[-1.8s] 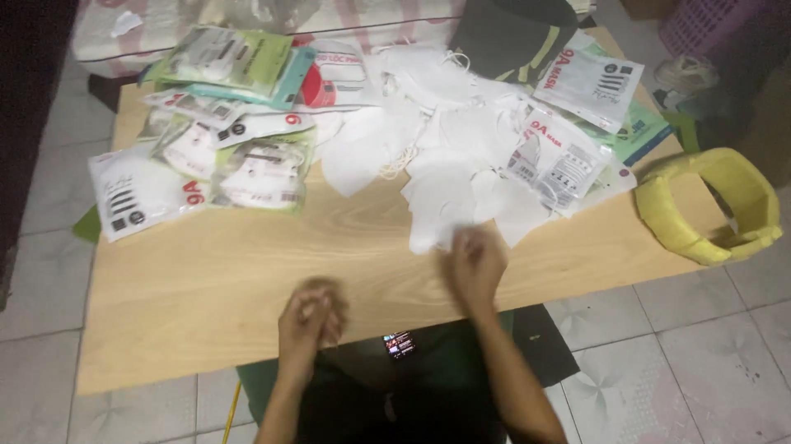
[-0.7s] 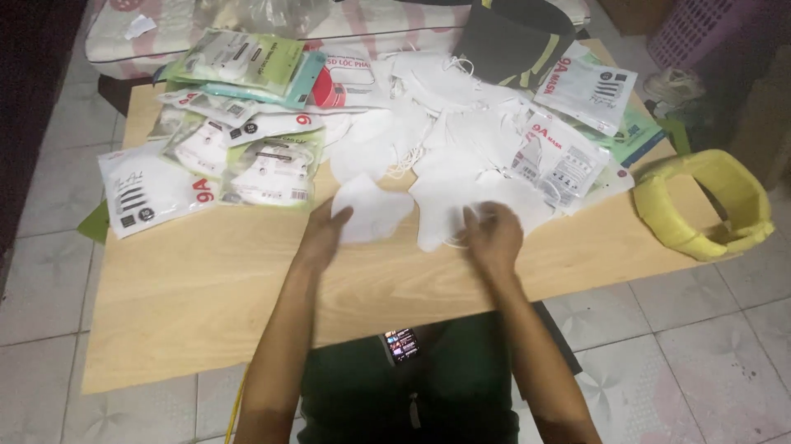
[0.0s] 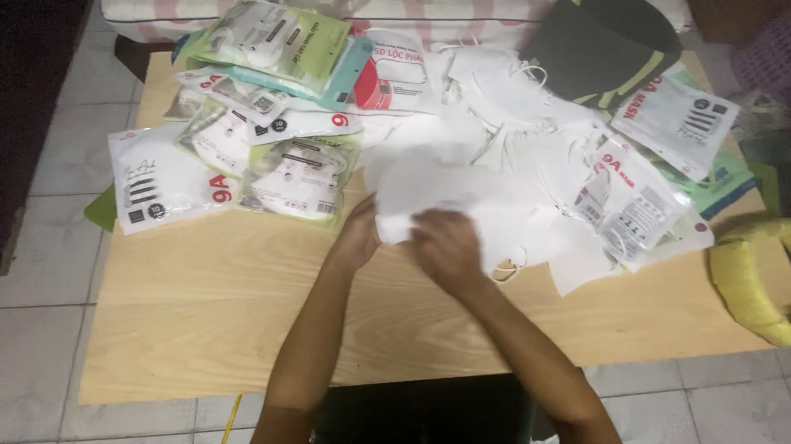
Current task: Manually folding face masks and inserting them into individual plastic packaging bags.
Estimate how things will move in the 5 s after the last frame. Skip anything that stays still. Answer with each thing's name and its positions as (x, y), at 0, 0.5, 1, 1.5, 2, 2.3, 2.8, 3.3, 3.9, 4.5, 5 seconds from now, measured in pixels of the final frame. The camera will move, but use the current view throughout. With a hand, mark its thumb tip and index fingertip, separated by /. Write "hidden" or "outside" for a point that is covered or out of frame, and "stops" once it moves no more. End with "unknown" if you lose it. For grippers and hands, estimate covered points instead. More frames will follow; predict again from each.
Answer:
white face mask: hidden (503, 224) (503, 224) (503, 224) (505, 231) (523, 173) (409, 199) hidden hidden hidden hidden
left hand: (385, 200)/(392, 185) (394, 204)/(399, 194) (392, 219)/(402, 210) (381, 208)/(383, 198) (382, 204)/(381, 198) (384, 205)/(385, 198) (361, 186)/(378, 188) (384, 203)/(391, 197) (407, 211)/(414, 196) (404, 216)/(414, 200) (395, 226)/(398, 219)
right hand: (414, 231)/(416, 241) (401, 231)/(406, 234) (431, 214)/(443, 199) (523, 182)/(519, 186) (534, 225)/(545, 219) (493, 198)/(499, 202) (384, 230)/(383, 228) (376, 231)/(377, 230) (422, 209)/(430, 177) (418, 214)/(423, 189) (421, 221)/(431, 220)

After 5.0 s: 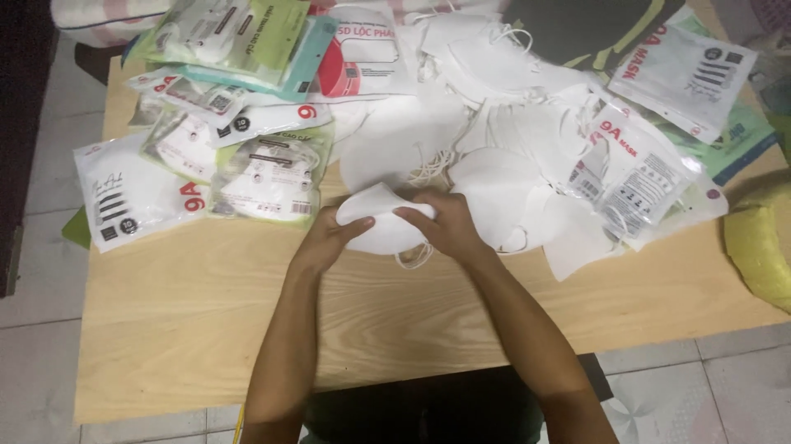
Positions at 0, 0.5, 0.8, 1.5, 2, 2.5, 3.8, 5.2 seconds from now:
stack of white face masks: (383, 221) (381, 202) (385, 215) (387, 214) (379, 200) (383, 203) (380, 207) (351, 197)
white face mask: (494, 197) (496, 204) (389, 204) (386, 214) hidden hidden hidden hidden
white face mask: hidden hidden (481, 194) (481, 194) (481, 194) (486, 167) hidden hidden
white face mask: hidden hidden hidden hidden hidden hidden (526, 147) (351, 197)
left hand: (373, 219)/(377, 210) (364, 203)/(362, 189) (373, 213)/(367, 182) (362, 201)/(367, 186) (346, 191)/(356, 184) (349, 190)/(356, 186) (356, 193)/(357, 185) (331, 187)/(334, 178)
right hand: (397, 213)/(409, 210) (510, 217)/(527, 220) (396, 239)/(422, 241) (365, 241)/(379, 243) (513, 170)/(552, 173) (497, 188)/(510, 194) (545, 169)/(554, 148) (360, 213)/(373, 199)

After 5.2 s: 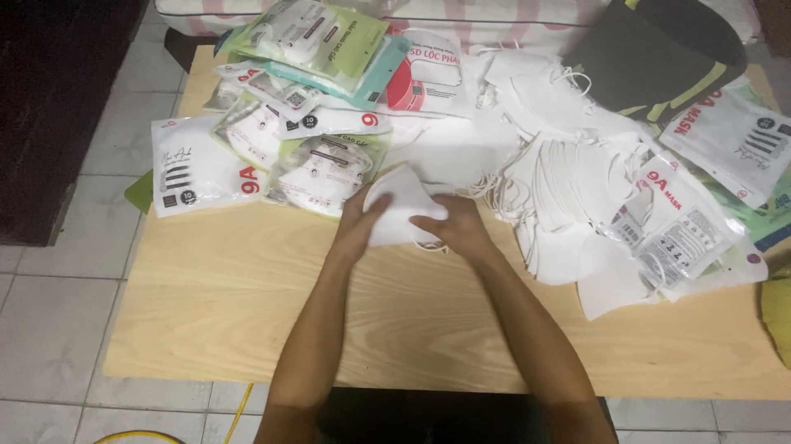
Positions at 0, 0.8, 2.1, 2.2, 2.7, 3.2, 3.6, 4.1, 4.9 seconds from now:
white face mask: hidden hidden (451, 152) (451, 152) (454, 152) (403, 212) (402, 210) hidden hidden
white face mask: hidden hidden hidden hidden hidden (468, 150) (468, 150) (468, 150) (503, 138)
left hand: (388, 195)/(391, 187) (370, 189)/(370, 178) (377, 194)/(377, 185) (377, 194)/(376, 184) (372, 193)/(373, 184) (370, 190)/(381, 187) (385, 201)/(385, 186) (380, 203)/(385, 194) (368, 189)/(373, 181)
right hand: (409, 224)/(422, 213) (463, 165)/(474, 135) (462, 171)/(475, 140) (463, 170)/(479, 128) (495, 146)/(494, 140) (432, 209)/(431, 196) (424, 205)/(424, 193) (480, 167)/(500, 134) (563, 137)/(566, 133)

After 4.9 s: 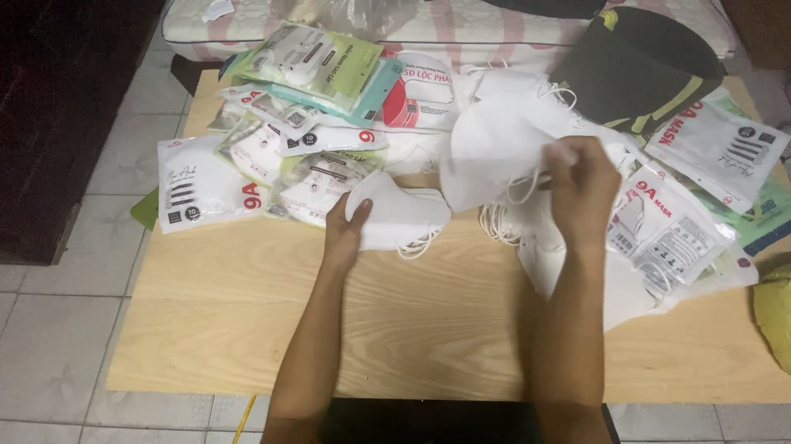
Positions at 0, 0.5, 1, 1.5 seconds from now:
white face mask: (494, 150) (401, 206) (388, 210) hidden
left hand: (368, 201)/(373, 194) (360, 200)/(368, 191) (371, 202)/(369, 187) (385, 224)/(383, 201)
right hand: (551, 149)/(553, 145) (435, 203)/(444, 194) (431, 215)/(432, 207) (406, 226)/(416, 171)

